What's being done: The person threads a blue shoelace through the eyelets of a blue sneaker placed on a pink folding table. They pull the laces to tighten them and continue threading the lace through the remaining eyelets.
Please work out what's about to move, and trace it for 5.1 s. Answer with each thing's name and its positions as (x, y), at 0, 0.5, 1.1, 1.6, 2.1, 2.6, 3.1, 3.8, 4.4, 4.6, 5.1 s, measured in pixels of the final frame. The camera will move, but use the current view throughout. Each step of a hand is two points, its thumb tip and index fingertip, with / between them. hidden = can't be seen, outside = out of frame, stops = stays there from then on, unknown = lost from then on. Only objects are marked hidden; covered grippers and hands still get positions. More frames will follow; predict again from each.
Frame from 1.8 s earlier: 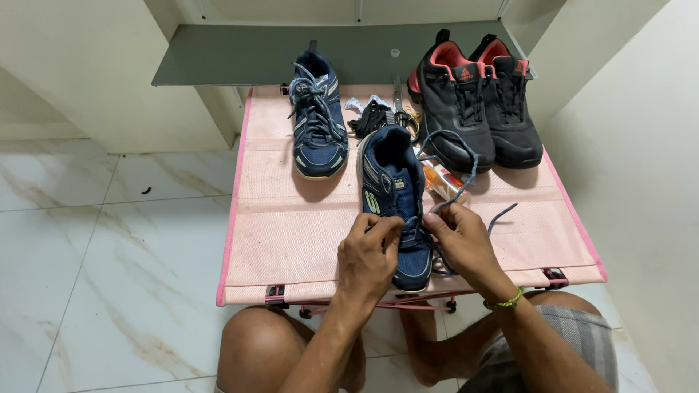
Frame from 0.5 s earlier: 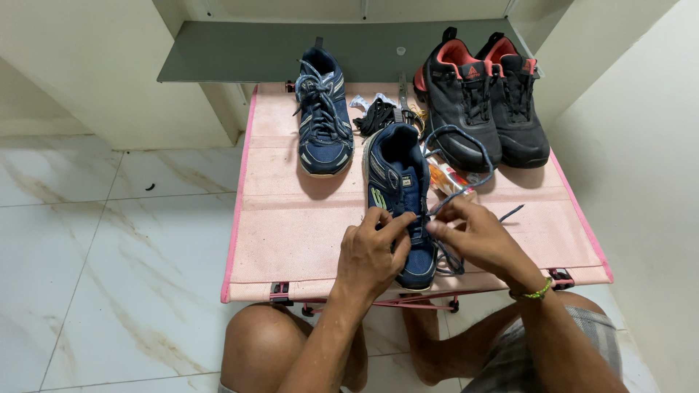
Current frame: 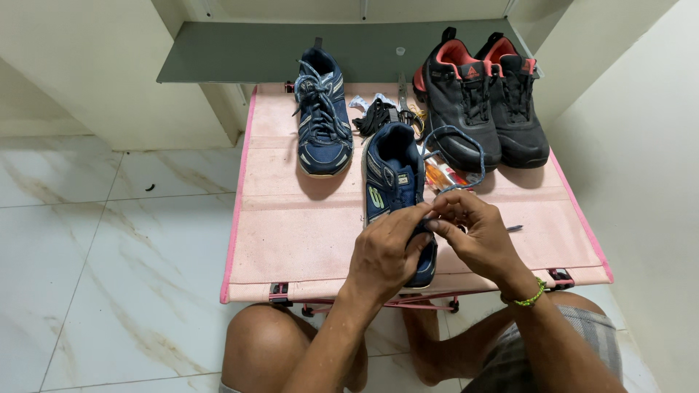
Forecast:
blue shoelace: (439, 196) (428, 212) (429, 207) (428, 205) (431, 200) (429, 203) (431, 201) (422, 212) (408, 204) (404, 203) (392, 231)
left hand: (431, 234)/(434, 203) (418, 241)/(416, 237) (420, 209)/(410, 223) (413, 206)/(412, 217) (416, 222)/(414, 209) (412, 221)/(410, 216) (408, 219)/(406, 214) (387, 218)/(386, 218) (405, 210)/(380, 207) (407, 216)/(382, 206) (378, 216)/(379, 208)
right hand: (430, 223)/(432, 205) (430, 215)/(435, 207) (436, 205)/(435, 198) (421, 223)/(414, 216) (417, 217)/(410, 212) (419, 219)/(415, 214) (426, 217)/(418, 207) (451, 201)/(444, 192) (418, 201)/(408, 191) (414, 204)/(407, 191) (398, 211)/(394, 208)

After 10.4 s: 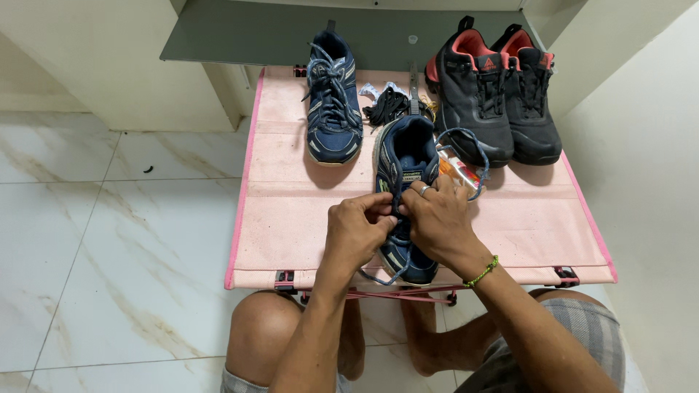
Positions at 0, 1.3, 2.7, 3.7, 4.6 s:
left hand: (391, 219)/(391, 196) (396, 215)/(397, 204) (386, 201)/(387, 196) (386, 199)/(386, 195) (393, 210)/(396, 186)

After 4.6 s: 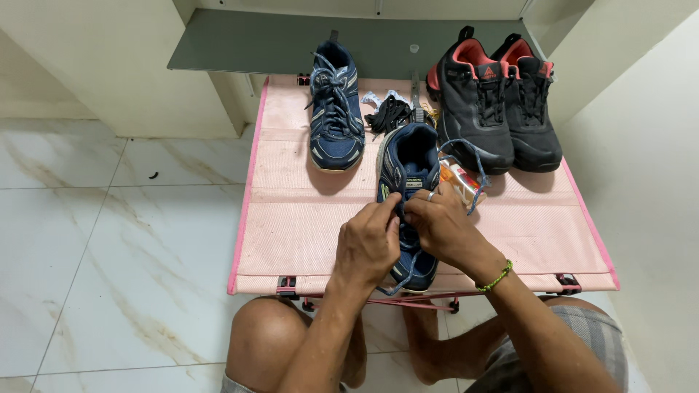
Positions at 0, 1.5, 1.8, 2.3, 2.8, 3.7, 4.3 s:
left hand: (394, 216)/(398, 192) (392, 218)/(397, 192) (394, 221)/(400, 173) (393, 215)/(396, 194) (383, 204)/(382, 196) (386, 203)/(386, 201) (374, 202)/(381, 204)
right hand: (404, 214)/(410, 220) (401, 213)/(407, 218) (404, 221)/(408, 222) (416, 222)/(408, 211) (404, 214)/(398, 207) (397, 212)/(401, 208) (391, 214)/(388, 211)

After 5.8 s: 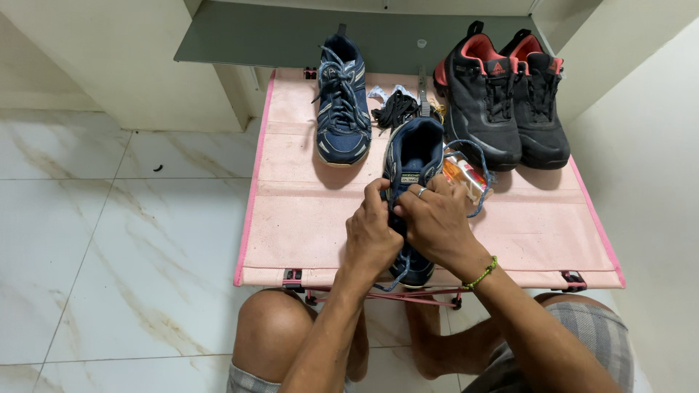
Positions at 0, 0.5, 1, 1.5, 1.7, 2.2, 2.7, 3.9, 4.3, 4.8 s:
blue shoelace: (405, 260) (405, 254) (408, 254) (406, 232) (407, 231) (403, 230) (408, 235) (407, 220) stops
left hand: (382, 214)/(386, 183) (383, 215)/(385, 209) (397, 209)/(399, 196) (390, 212)/(387, 206) (396, 215)/(394, 202) (396, 215)/(397, 201) (395, 210)/(405, 197) (380, 193)/(380, 204) (386, 197)/(384, 203) (378, 198)/(387, 208)
right hand: (397, 206)/(404, 209) (400, 207)/(405, 208) (398, 209)/(407, 214) (404, 210)/(404, 209) (403, 214)/(407, 209) (404, 208)/(412, 211) (403, 201)/(406, 212) (419, 214)/(425, 214) (418, 220)/(424, 215) (430, 219)/(426, 207)

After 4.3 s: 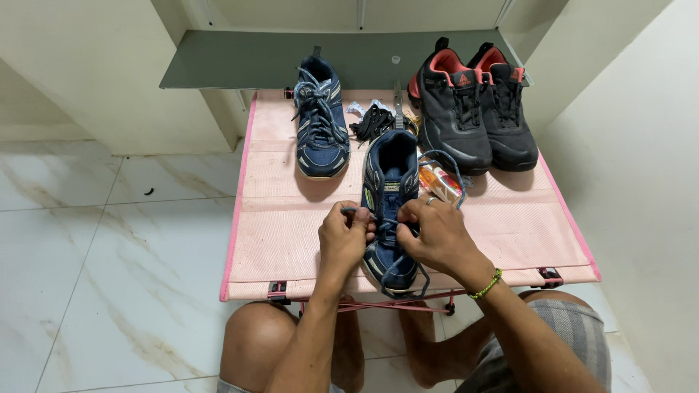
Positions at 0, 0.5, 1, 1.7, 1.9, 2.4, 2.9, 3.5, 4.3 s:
left hand: (366, 207)/(364, 213) (358, 208)/(367, 218) (357, 202)/(363, 213) (386, 217)/(379, 215) (362, 205)/(365, 213) (371, 200)/(367, 209) (382, 209)/(371, 215) (354, 198)/(362, 214) (357, 202)/(364, 213)
right hand: (396, 227)/(402, 222) (408, 226)/(403, 214) (400, 226)/(414, 223) (393, 221)/(409, 206) (410, 219)/(409, 204) (399, 210)/(400, 202) (405, 213)/(402, 201) (412, 219)/(409, 196) (410, 220)/(406, 199)

